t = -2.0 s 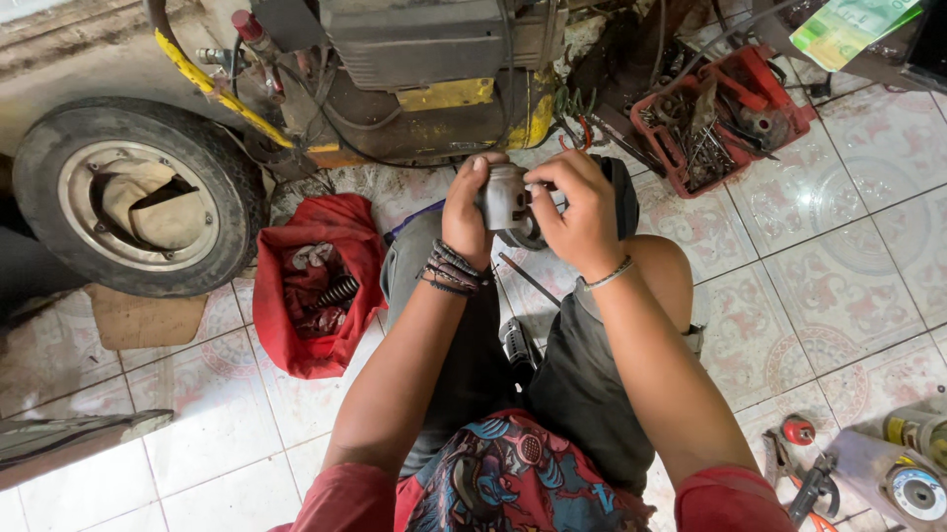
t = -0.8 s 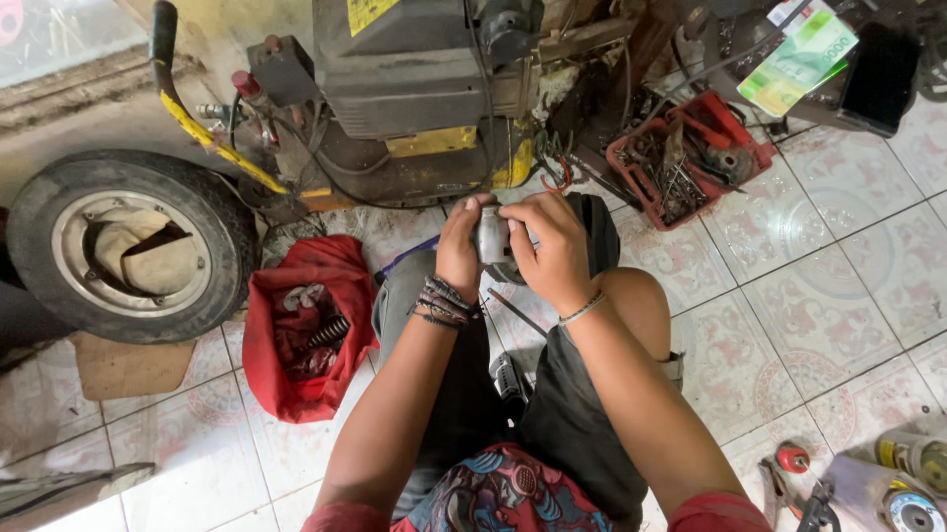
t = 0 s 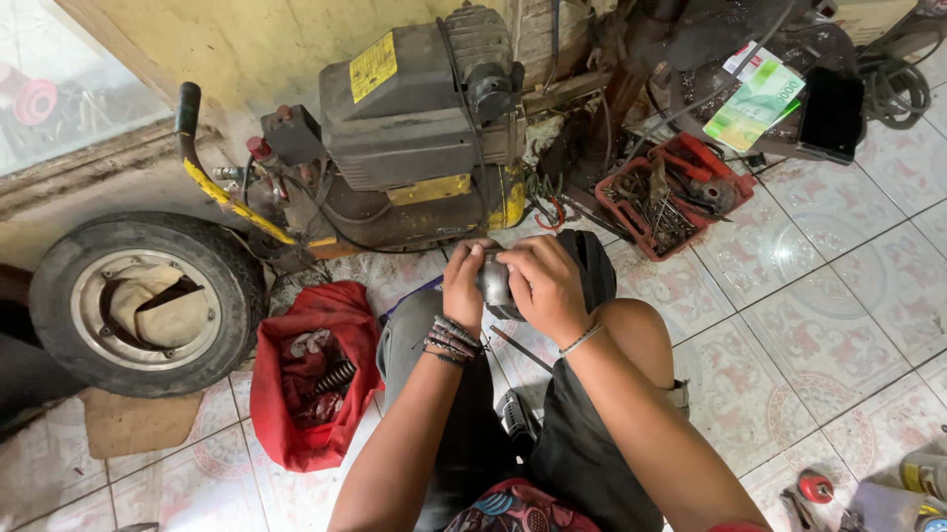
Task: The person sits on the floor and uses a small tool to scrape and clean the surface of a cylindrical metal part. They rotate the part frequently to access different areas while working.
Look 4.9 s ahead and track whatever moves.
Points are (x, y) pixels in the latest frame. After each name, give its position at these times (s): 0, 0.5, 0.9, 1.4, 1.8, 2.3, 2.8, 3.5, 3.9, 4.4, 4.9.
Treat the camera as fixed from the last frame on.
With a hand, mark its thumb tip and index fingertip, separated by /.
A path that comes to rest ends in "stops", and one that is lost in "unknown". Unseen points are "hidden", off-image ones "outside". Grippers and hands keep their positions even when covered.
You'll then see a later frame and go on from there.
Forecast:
cylindrical metal piston: (496, 278) (487, 274) (484, 272) (481, 274) (483, 273) (482, 271) (486, 273) (496, 272) (481, 270) stops
small thin metal scraping tool: hidden hidden hidden (516, 242) (521, 240) hidden hidden hidden hidden (506, 263) hidden
left hand: (478, 244)/(492, 240) (458, 244)/(478, 238) (453, 244)/(478, 236) (453, 242)/(477, 236) (458, 243)/(484, 241) (454, 242)/(477, 234) (461, 248)/(480, 238) (481, 248)/(491, 240) (454, 244)/(470, 237) (447, 243)/(472, 235) (460, 244)/(480, 237)
right hand: (514, 259)/(496, 259) (528, 251)/(516, 251) (521, 246)/(509, 246) (530, 241)/(517, 239) (536, 239)/(521, 235) (527, 244)/(510, 243) (518, 255)/(493, 255) (533, 251)/(516, 251) (538, 245)/(520, 248) (512, 258)/(500, 257) (510, 258)/(496, 260)

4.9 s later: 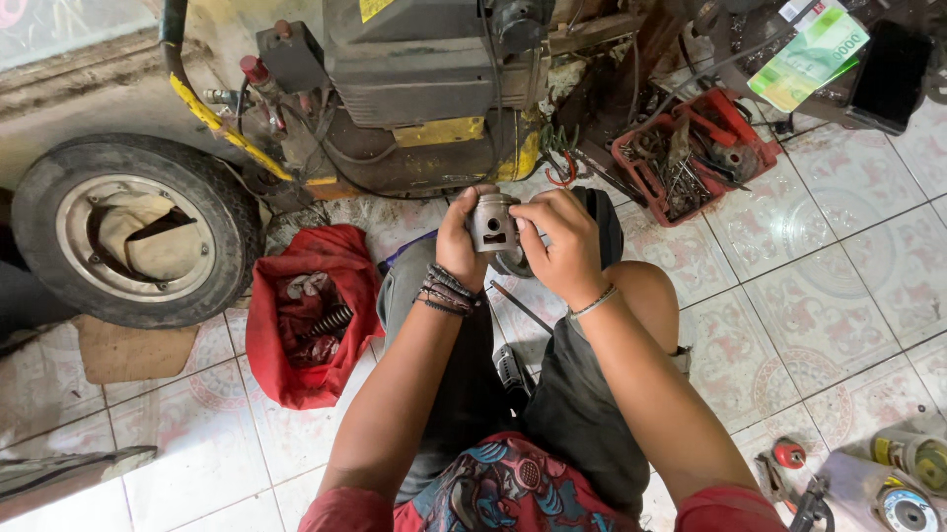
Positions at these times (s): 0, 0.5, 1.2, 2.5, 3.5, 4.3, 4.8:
cylindrical metal piston: (494, 223) (499, 222) (500, 222) (519, 227) (514, 226) (505, 217) (505, 219)
small thin metal scraping tool: hidden hidden (528, 246) (553, 232) hidden hidden hidden
left hand: (472, 194)/(494, 188) (477, 193)/(493, 187) (472, 195)/(494, 190) (497, 195)/(518, 197) (488, 198)/(505, 192) (483, 191)/(498, 187) (478, 197)/(488, 190)
right hand: (526, 213)/(512, 213) (524, 215)/(502, 219) (521, 251)/(509, 215) (558, 237)/(544, 201) (551, 244)/(526, 216) (542, 246)/(523, 216) (540, 244)/(522, 216)

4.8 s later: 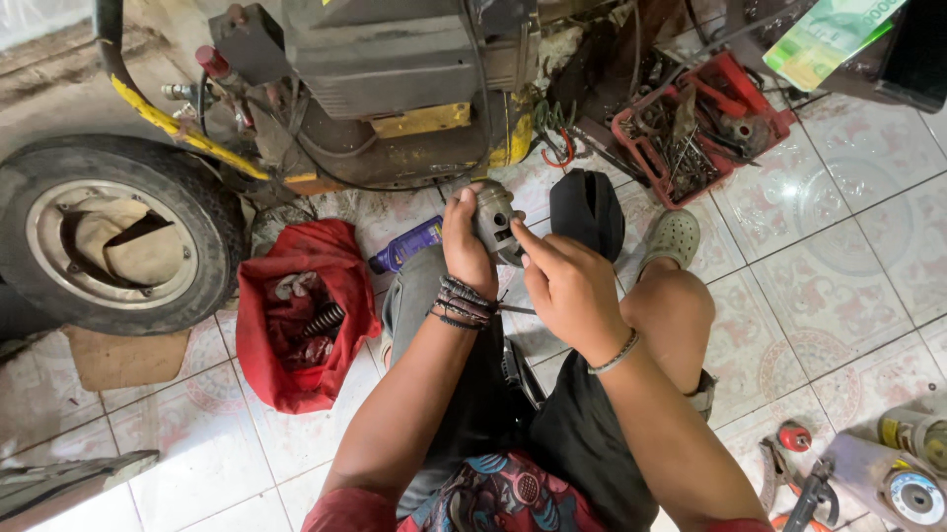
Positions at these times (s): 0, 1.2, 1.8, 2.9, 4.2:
left hand: (465, 195)/(477, 187) (469, 194)/(485, 185) (468, 193)/(496, 187) (477, 199)/(499, 198) (471, 201)/(503, 194)

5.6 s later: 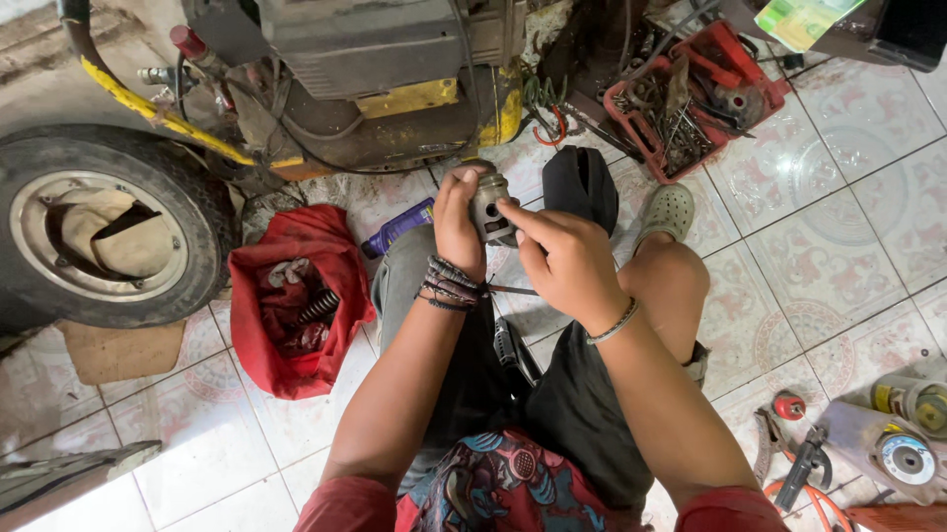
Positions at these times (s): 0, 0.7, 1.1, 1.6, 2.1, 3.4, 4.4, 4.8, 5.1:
small thin metal scraping tool: hidden (521, 218) (527, 224) (530, 227) (528, 220) (532, 215) (540, 211) stops
left hand: (469, 176)/(481, 169) (480, 174)/(490, 174) (473, 171)/(485, 172) (471, 173)/(483, 172) (472, 174)/(481, 172) (480, 177)/(491, 173) stops
right hand: (530, 225)/(499, 202) (526, 225)/(501, 197) (529, 221)/(500, 196) (535, 228)/(505, 202) (529, 221)/(501, 193) (533, 218)/(515, 200) (546, 215)/(521, 206) stops

